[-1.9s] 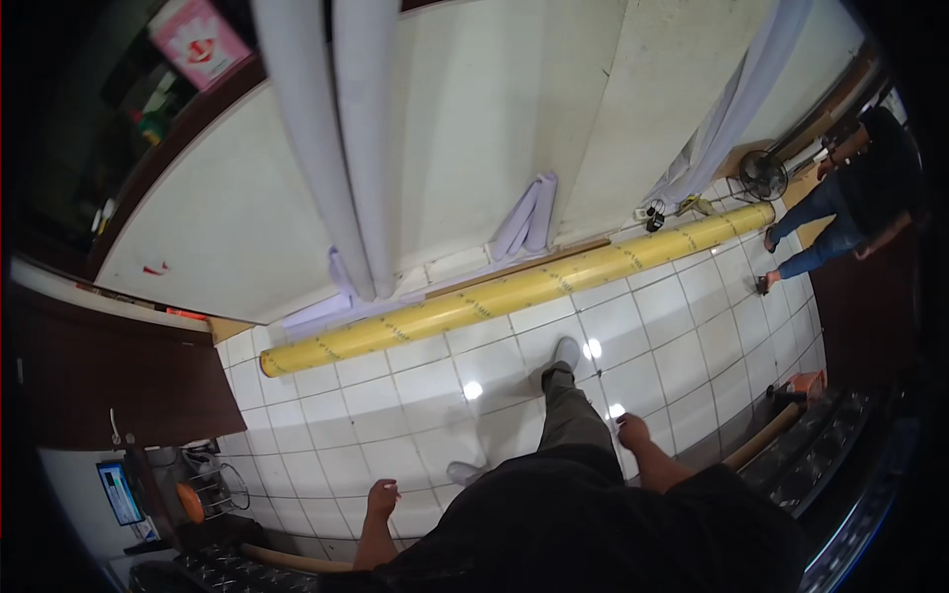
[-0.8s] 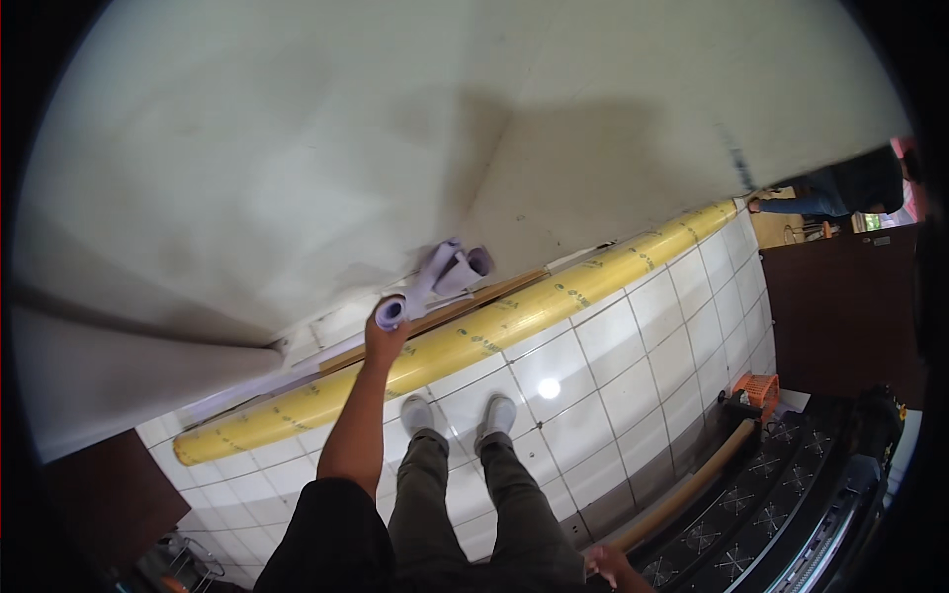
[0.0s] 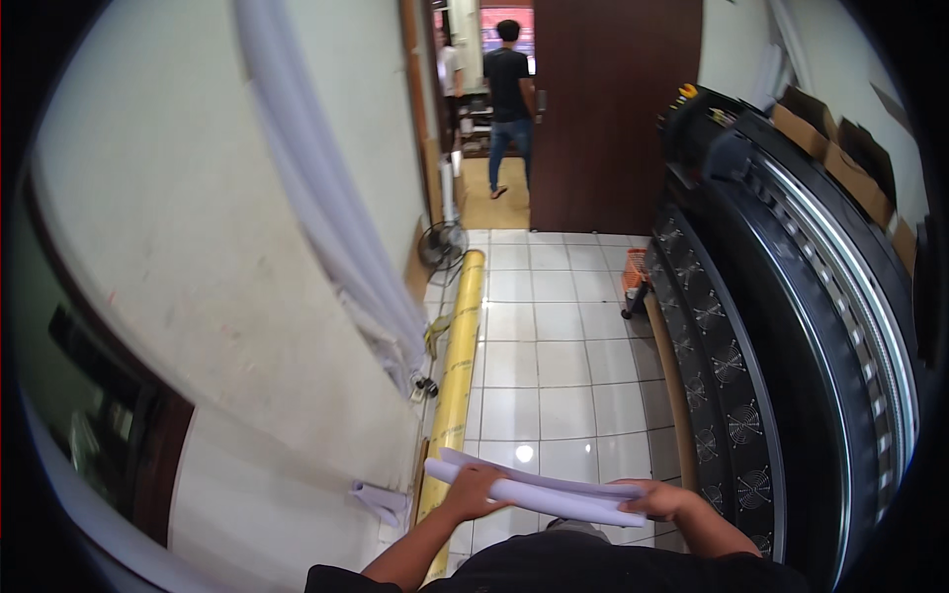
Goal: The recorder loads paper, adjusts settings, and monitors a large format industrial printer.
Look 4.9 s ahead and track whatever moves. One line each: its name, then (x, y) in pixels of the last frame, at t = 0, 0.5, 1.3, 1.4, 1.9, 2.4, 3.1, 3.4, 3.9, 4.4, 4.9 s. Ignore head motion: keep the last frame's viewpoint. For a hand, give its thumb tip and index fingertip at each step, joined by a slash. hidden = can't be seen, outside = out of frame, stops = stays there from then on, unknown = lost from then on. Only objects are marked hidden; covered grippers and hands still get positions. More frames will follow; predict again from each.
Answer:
white paper sheet with color test bars: (537, 494) (690, 400) (806, 319) (805, 315) (802, 291) (787, 294) (789, 323) (787, 333) (795, 335) (797, 337) (794, 313)
left hand: (511, 502)/(506, 479) (587, 368)/(582, 370) (791, 281)/(792, 282) (786, 276)/(788, 276) (779, 252)/(779, 257) (763, 258)/(763, 267) (791, 258)/(788, 262) (792, 266)/(789, 264) (797, 270)/(805, 263) (798, 264)/(802, 268) (782, 247)/(785, 250)
right hand: (618, 514)/(604, 497) (742, 437)/(732, 417) (810, 383)/(813, 388) (810, 376)/(812, 382) (824, 375)/(825, 381) (809, 387)/(806, 392) (847, 373)/(847, 379) (844, 381)/(852, 386) (851, 387)/(850, 385) (852, 375)/(854, 377) (838, 358)/(839, 359)

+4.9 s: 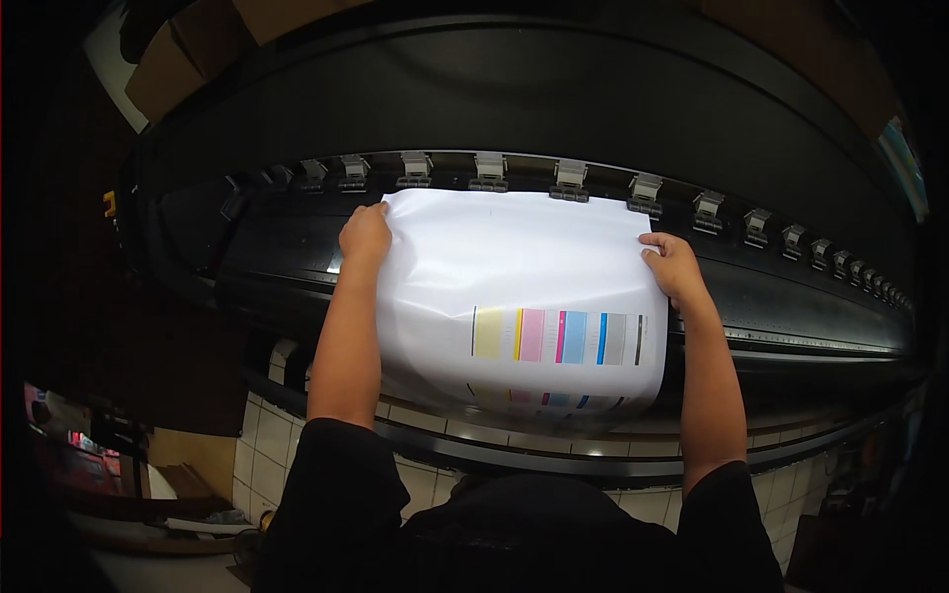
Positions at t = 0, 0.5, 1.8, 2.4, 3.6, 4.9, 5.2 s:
white paper sheet with color test bars: (519, 319) (530, 319) (526, 304) (523, 308) (527, 305) (520, 318) (554, 334)
left hand: (376, 217)/(384, 207) (397, 195)/(401, 187) (388, 268)/(378, 218) (384, 222)/(364, 193) (376, 270)/(358, 235) (373, 384)/(375, 389) (424, 442)/(429, 435)
right hand: (645, 253)/(640, 242) (659, 247)/(655, 235) (665, 283)/(681, 269) (670, 240)/(688, 225) (667, 328)/(684, 303) (651, 433)/(662, 420) (698, 419)/(699, 416)

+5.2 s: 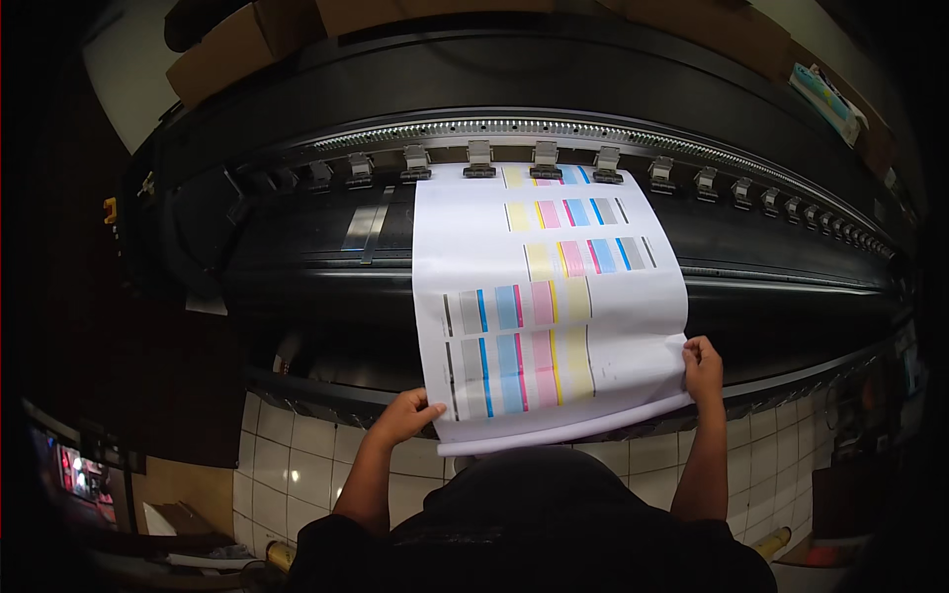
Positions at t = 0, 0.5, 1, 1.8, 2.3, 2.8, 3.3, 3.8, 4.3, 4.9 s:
white paper sheet with color test bars: (549, 289) (603, 282) (633, 284) (645, 275) (656, 266) (696, 255) (716, 261) (693, 281) (648, 302) (744, 284)
left hand: (442, 408)/(445, 403) (580, 445)/(583, 433) (639, 452)/(627, 453) (504, 272)/(506, 278) (601, 326)/(601, 333) (570, 240)/(576, 256) (483, 264)/(486, 267) (478, 295)/(483, 291) (438, 298)/(443, 299) (425, 308)/(429, 308)
right hand: (689, 350)/(689, 348) (619, 420)/(638, 397) (650, 448)/(647, 420) (784, 442)/(781, 427) (899, 363)/(910, 347) (895, 398)/(899, 391) (900, 359)/(907, 339) (832, 424)/(841, 413) (830, 371)/(837, 355) (851, 308)/(851, 308)

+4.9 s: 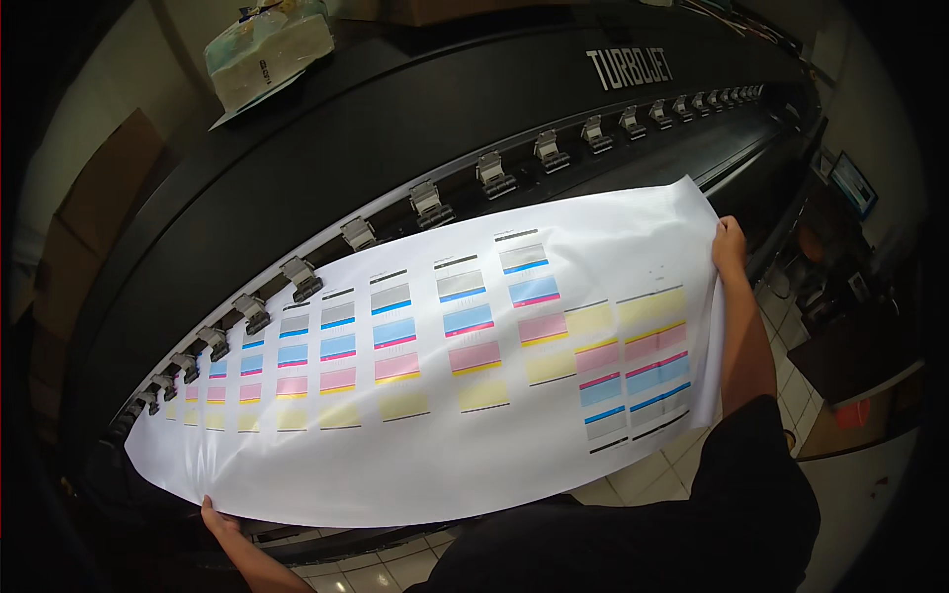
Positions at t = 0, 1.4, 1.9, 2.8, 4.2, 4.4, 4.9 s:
white paper sheet with color test bars: (415, 368) (377, 361) (364, 365) (292, 410) (264, 417) (266, 408) (267, 400)
left hand: (203, 493)/(214, 487) (225, 548)/(226, 529) (207, 538)/(204, 512) (219, 537)/(221, 534) (157, 422)/(156, 424) (154, 412)/(154, 415) (151, 405)/(151, 410)
right hand: (719, 224)/(718, 222) (451, 265)/(440, 239) (446, 270)/(440, 237) (431, 274)/(426, 245) (494, 241)/(497, 224) (494, 242)/(496, 226) (482, 252)/(483, 235)

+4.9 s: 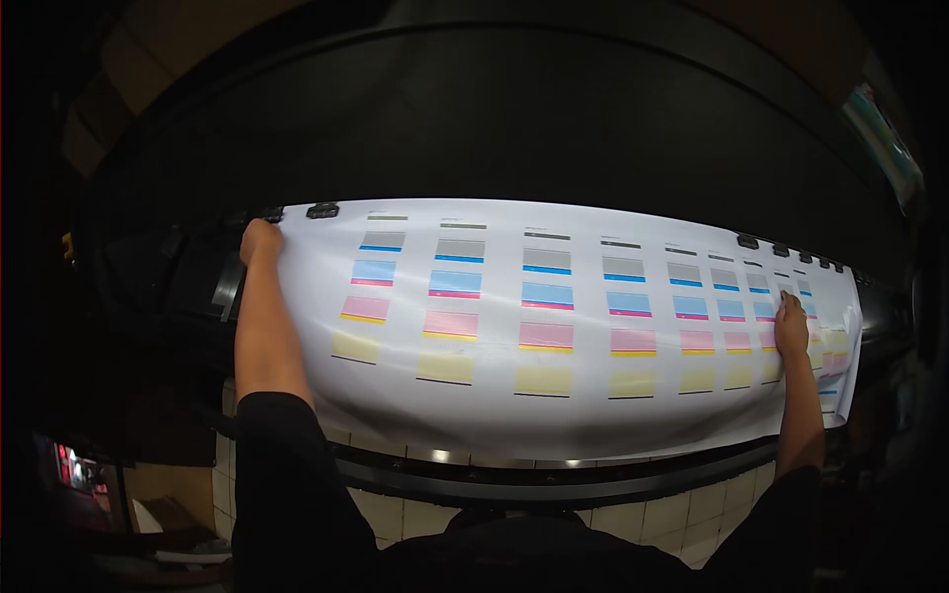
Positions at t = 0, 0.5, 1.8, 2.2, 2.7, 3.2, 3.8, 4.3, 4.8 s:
white paper sheet with color test bars: (556, 326) (560, 321) (666, 351) (706, 341) (746, 345) (751, 342) (690, 360) (684, 346) (658, 338)
left hand: (275, 226)/(267, 231) (423, 242)/(411, 215) (509, 381)/(493, 340) (481, 360)/(470, 320) (574, 404)/(573, 363) (639, 406)/(631, 370) (520, 467)/(469, 471) (384, 430)/(391, 438) (389, 401)/(400, 422)
right hand: (785, 307)/(785, 293) (781, 313)/(782, 301) (817, 401)/(831, 394) (841, 427)/(853, 408) (860, 411)/(858, 416) (863, 357)/(862, 362) (822, 386)/(830, 366) (821, 403)/(820, 392) (826, 402)/(825, 382)

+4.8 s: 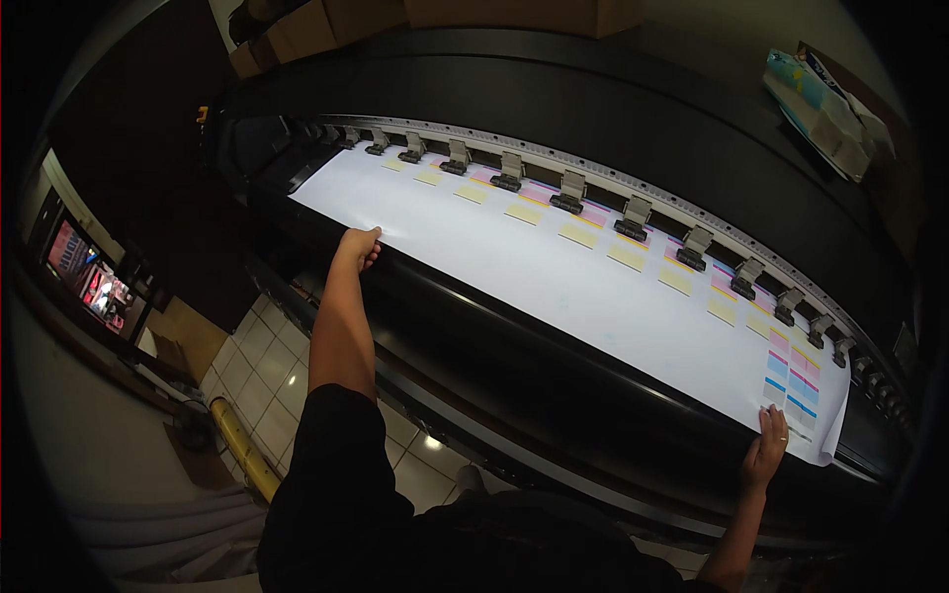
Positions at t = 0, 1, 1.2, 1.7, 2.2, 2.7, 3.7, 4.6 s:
white paper sheet with color test bars: (571, 264) (564, 256) (565, 257) (563, 258) (574, 266) (586, 267) (724, 312) (724, 312)
left hand: (379, 228)/(377, 243) (387, 219)/(384, 240) (388, 220)/(384, 240) (387, 221)/(372, 223) (387, 216)/(373, 218) (391, 213)/(374, 213) (637, 461)/(625, 451) (763, 496)/(757, 499)
right hand: (763, 441)/(765, 411) (764, 424)/(771, 398) (764, 422)/(772, 398) (767, 419)/(773, 400) (766, 418)/(776, 403) (763, 428)/(779, 407) outside unknown

